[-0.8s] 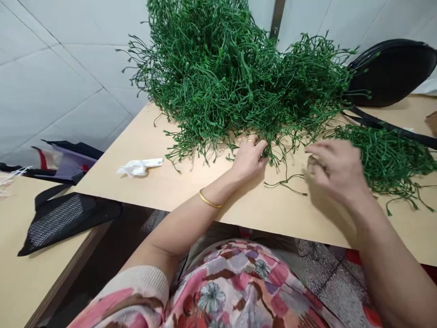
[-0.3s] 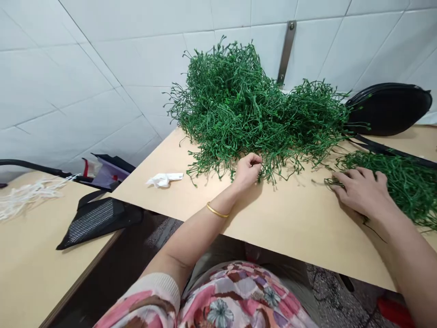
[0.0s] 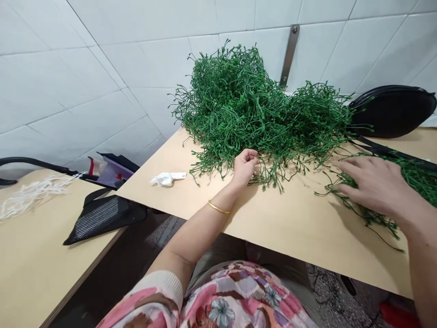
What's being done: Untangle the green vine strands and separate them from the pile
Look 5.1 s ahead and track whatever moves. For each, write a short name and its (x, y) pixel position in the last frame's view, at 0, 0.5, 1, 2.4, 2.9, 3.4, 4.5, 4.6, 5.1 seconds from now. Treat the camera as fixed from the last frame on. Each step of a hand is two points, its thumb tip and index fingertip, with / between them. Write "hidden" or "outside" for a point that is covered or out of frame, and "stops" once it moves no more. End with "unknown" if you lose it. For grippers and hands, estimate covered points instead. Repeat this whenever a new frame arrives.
small tangle of green vine strands: (270, 173) (280, 175) (269, 168) (265, 174) (271, 170) (255, 166) (272, 172) (273, 172) (276, 169)
left hand: (259, 161)/(258, 156) (278, 182)/(274, 180) (254, 164)/(259, 161) (246, 175)/(248, 179) (257, 174)/(261, 176) (247, 156)/(245, 158) (260, 180)/(258, 185) (256, 176)/(255, 182) (256, 173)/(254, 180)
right hand: (331, 179)/(329, 166) (287, 177)/(284, 177) (293, 175)/(289, 176) (293, 176)/(283, 168) (287, 180)/(277, 175) (287, 185)/(276, 176) (281, 179)/(280, 175) (286, 177)/(282, 177) (291, 170)/(289, 173)

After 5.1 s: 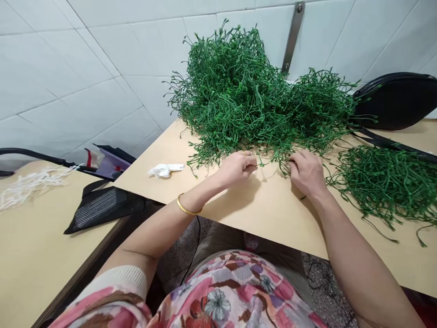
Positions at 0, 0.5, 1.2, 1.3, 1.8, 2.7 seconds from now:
small tangle of green vine strands: (274, 160) (278, 157) (275, 173) (274, 174) (278, 180) (276, 178)
left hand: (254, 165)/(252, 172) (273, 144)/(268, 148) (275, 158)/(270, 160) (275, 158)/(270, 161) (281, 169)/(276, 166) (277, 170)/(272, 172)
right hand: (290, 163)/(288, 165) (293, 159)/(292, 152) (299, 160)/(290, 157) (288, 160)/(281, 159) (280, 168)/(279, 166) (278, 168)/(278, 166)

